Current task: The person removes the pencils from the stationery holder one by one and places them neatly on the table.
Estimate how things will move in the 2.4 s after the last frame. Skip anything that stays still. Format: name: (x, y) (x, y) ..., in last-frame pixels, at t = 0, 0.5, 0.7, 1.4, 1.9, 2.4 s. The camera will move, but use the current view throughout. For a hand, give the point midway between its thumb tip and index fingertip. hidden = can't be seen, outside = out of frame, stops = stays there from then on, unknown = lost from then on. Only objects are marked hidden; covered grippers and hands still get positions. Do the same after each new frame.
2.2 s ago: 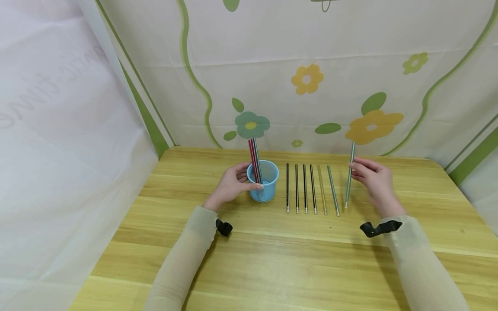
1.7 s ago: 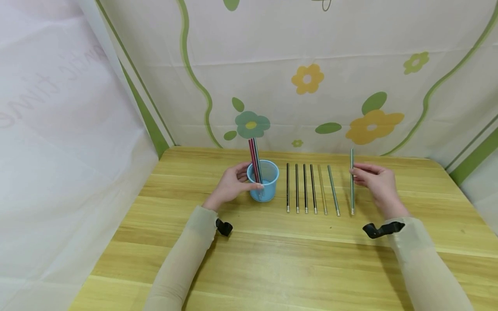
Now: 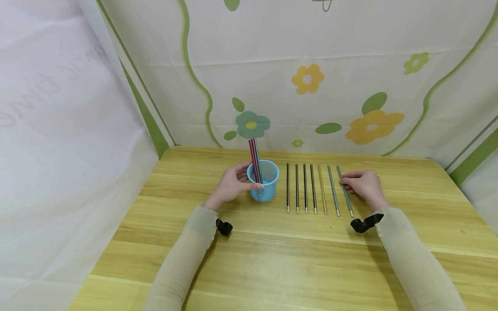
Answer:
right hand: (344, 180) (344, 180) (344, 179) (345, 177) (340, 165) (312, 159)

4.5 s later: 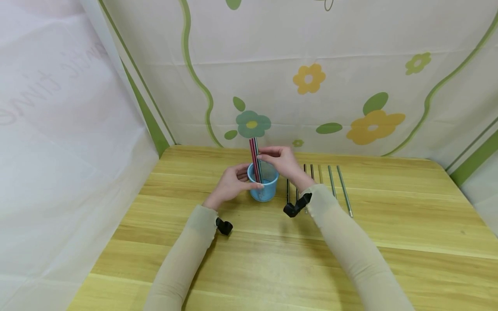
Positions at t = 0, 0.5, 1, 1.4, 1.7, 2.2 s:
teal pencil: (259, 166) (261, 165) (263, 165) (266, 161) (269, 156) (276, 149)
right hand: (257, 153) (258, 153) (261, 151) (265, 148) (269, 144) (279, 134)

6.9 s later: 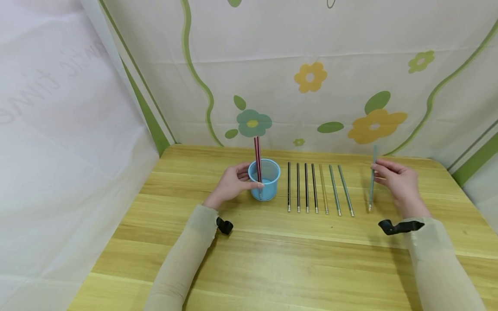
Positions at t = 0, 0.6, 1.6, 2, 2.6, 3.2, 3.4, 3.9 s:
teal pencil: (373, 179) (366, 187) (361, 190) stops
right hand: (376, 162) (365, 173) (358, 175) (356, 176) (357, 175) (360, 171) (361, 167) (343, 155)

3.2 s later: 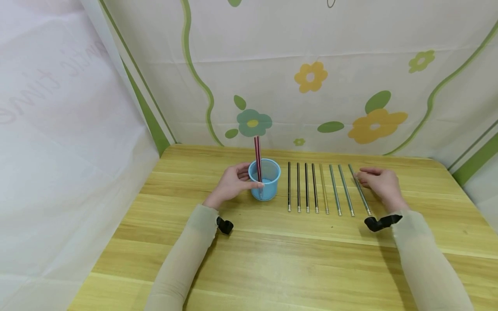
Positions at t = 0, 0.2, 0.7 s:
right hand: (361, 171) (361, 167) (343, 155)

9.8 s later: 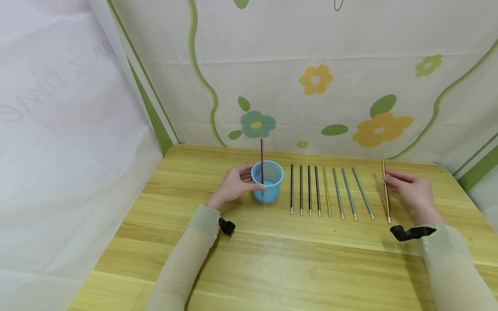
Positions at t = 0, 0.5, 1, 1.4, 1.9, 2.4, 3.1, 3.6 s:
red pencil: (387, 192) (381, 195) (378, 195) (378, 195) (377, 195) (377, 195) (377, 197) hidden
right hand: (386, 174) (379, 180) (374, 180) (374, 181) (375, 180) (375, 180) (361, 166) (325, 160)

